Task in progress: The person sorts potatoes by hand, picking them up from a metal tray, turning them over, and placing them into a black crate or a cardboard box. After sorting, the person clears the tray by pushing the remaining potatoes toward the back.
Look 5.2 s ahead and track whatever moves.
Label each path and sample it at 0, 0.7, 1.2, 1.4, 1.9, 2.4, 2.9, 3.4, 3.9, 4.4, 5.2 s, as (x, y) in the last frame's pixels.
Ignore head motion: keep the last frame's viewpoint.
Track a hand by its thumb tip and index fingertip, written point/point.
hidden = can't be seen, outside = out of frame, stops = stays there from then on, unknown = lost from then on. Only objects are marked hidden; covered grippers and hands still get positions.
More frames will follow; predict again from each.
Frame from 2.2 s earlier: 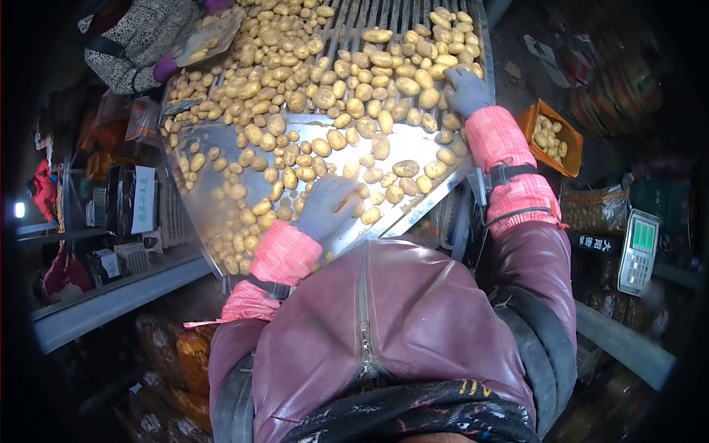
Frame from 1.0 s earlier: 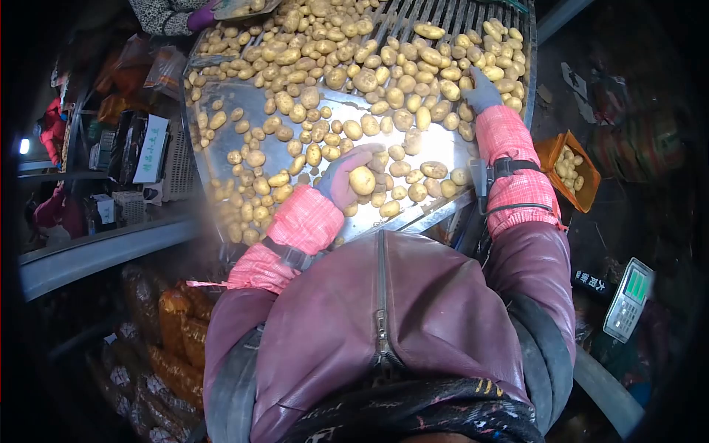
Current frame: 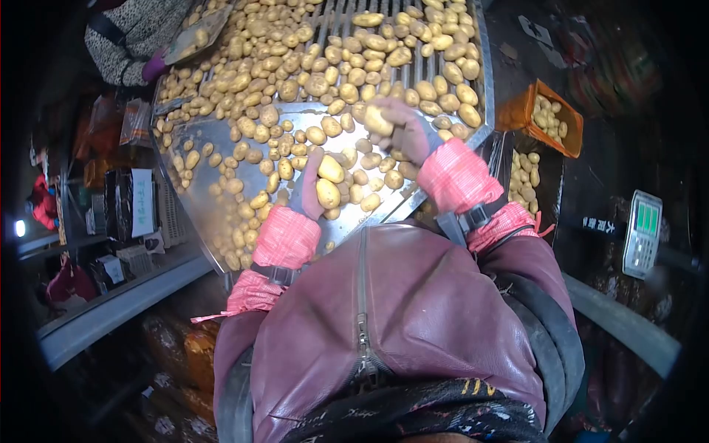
oval yellow potato: (328, 193) (341, 210) (333, 229) (355, 228) (478, 239) (471, 227) (470, 238) (469, 236) (468, 233) (495, 225) (513, 245)
oval yellow potato: (330, 168) (344, 185) (334, 204) (362, 202) (493, 225) (486, 213) (499, 233) (520, 234) (540, 227) hidden hidden
yellow potato: (378, 120) (366, 183) (357, 202) (383, 205) hidden hidden hidden hidden hidden hidden hidden
yellow potato: hidden hidden hidden (463, 132) (494, 226) (532, 227) hidden hidden hidden hidden hidden
left hand: (316, 151)/(344, 161) (325, 166)/(360, 167) (314, 184)/(348, 189) (348, 180)/(378, 189) (499, 215)/(501, 219) (494, 194)/(494, 207) (496, 226)/(497, 221) (493, 219)/(493, 226) (492, 215)/(492, 222) (509, 203)/(506, 205) (465, 187)/(480, 156)
right hand: (387, 112)/(371, 107) (394, 166)/(394, 143) (459, 111)/(463, 99) (463, 135)/(461, 123) (501, 231)/(488, 212) (542, 212)/(534, 202) (507, 237)/(494, 219) (527, 238)/(518, 225) (543, 229)/(540, 216) (509, 232)/(503, 206) (521, 228)/(514, 212)

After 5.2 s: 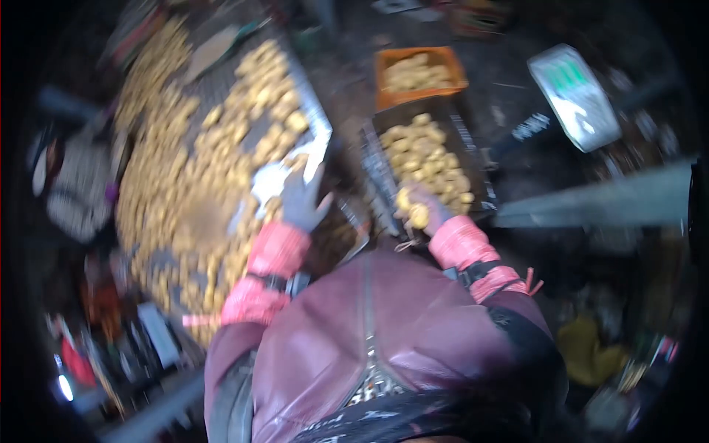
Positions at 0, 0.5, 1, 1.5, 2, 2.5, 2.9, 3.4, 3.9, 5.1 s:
yellow potato: hidden (279, 131) (305, 154) (378, 160) (429, 167) hidden hidden hidden hidden hidden
large yellow potato: hidden hidden hidden hidden hidden (419, 145) (376, 134) hidden hidden hidden
left hand: (329, 198)/(318, 167) (321, 212)/(305, 184) (325, 213)/(310, 184) (329, 172)/(306, 146) (332, 180)/(313, 149) (329, 180)/(311, 148) (328, 180)/(311, 149) (330, 181)/(311, 158) (329, 179)/(314, 147) (330, 182)/(313, 149)
right hand: (410, 195)/(401, 185) (286, 150)/(272, 134) (311, 180)/(300, 163) (353, 202)/(349, 187) (429, 162)/(431, 153) (417, 150)/(417, 139) (383, 120)/(366, 133) (301, 152)/(300, 144) (382, 142)/(388, 132) (409, 243)/(402, 253)

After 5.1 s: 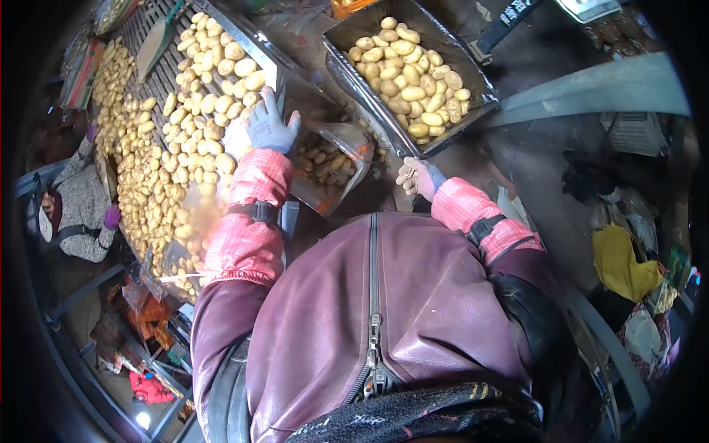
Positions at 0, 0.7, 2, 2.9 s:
pale pink string: (405, 173) (393, 48) (224, 116) (230, 114)
left hand: (296, 116)/(265, 88) (294, 111)/(264, 89) (217, 118)/(196, 111) (307, 119)/(294, 90)
right hand: (406, 157)/(402, 171) (374, 65)/(382, 83) (508, 124)/(499, 117) (495, 84)/(492, 90)

